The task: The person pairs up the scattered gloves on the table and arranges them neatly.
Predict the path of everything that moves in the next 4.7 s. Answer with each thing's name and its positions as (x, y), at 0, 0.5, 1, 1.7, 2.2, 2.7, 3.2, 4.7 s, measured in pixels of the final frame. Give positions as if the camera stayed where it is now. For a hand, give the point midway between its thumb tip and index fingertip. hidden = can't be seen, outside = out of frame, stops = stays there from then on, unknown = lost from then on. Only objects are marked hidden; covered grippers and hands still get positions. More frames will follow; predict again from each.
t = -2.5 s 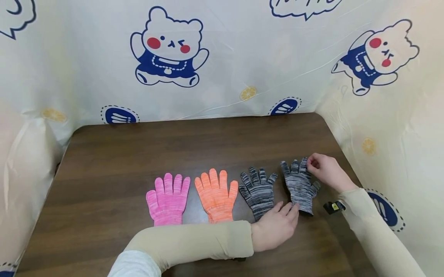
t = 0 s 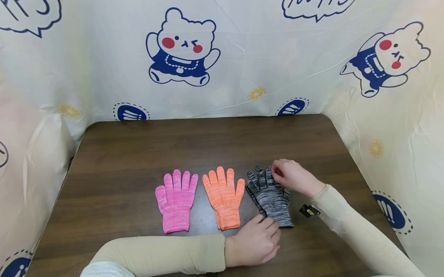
black and gray striped knit glove: (272, 197) (271, 196) (271, 194) (268, 193) (267, 193) (267, 192) (268, 190) (266, 185)
left hand: (273, 241) (270, 239) (274, 237) (272, 227) (268, 225) (266, 225) (267, 218) (270, 212)
right hand: (267, 175) (266, 174) (267, 173) (268, 181) (267, 186) (268, 188) (274, 183) (274, 180)

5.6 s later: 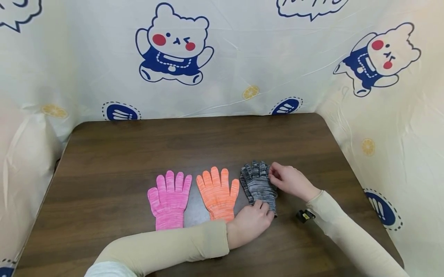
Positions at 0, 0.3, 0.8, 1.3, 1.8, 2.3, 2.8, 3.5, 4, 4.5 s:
right hand: (264, 177) (249, 178) (243, 182) (243, 180) (246, 187) (254, 177) (254, 175) (258, 171) (255, 169) (273, 180)

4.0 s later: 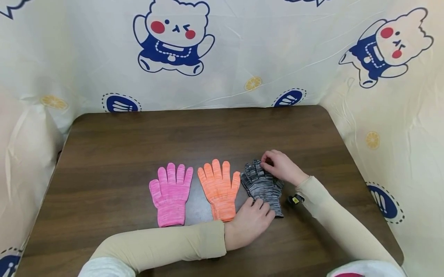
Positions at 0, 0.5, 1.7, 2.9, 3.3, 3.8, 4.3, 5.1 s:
black and gray striped knit glove: (264, 188) (265, 187) (268, 185) (270, 184) (271, 184) (270, 187) (282, 182) (277, 179)
left hand: (262, 216) (261, 215) (261, 210) (269, 208) (272, 213) stops
right hand: (256, 163) (274, 174) (278, 178) (272, 163) (270, 165) (272, 164) (281, 157) (267, 159)

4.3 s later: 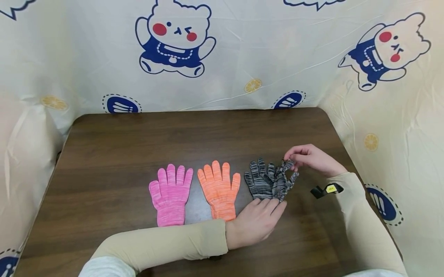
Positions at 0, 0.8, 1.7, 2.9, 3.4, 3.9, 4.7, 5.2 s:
black and gray striped knit glove: (282, 184) (277, 180) (275, 177) (270, 184) (266, 184) stops
left hand: (275, 211) (274, 212) (270, 207) (265, 208) (264, 211) (259, 211) (259, 212) (262, 215)
right hand: (281, 159) (267, 161) (273, 157) (257, 158) (253, 160) (259, 162) (265, 167) (267, 165)

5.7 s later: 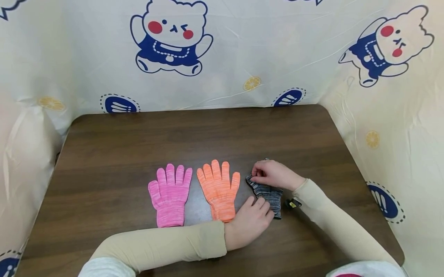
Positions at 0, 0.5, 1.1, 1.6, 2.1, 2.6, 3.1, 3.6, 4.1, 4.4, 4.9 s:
left hand: (262, 217) (261, 216) (258, 208) (266, 211) stops
right hand: (247, 178) (250, 175) (263, 159) (273, 172) (276, 172) (269, 161) (267, 163) (257, 162) (257, 160) (252, 163) (247, 164)

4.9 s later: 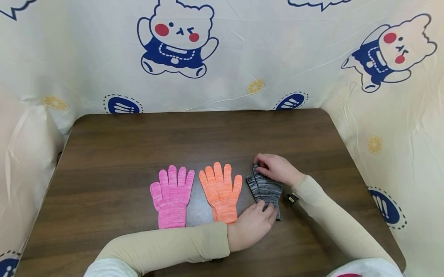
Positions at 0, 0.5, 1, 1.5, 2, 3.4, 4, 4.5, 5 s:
right hand: (250, 167) (252, 165) (251, 171) (263, 160) (261, 166) (267, 166) (276, 170) (276, 177) (276, 175)

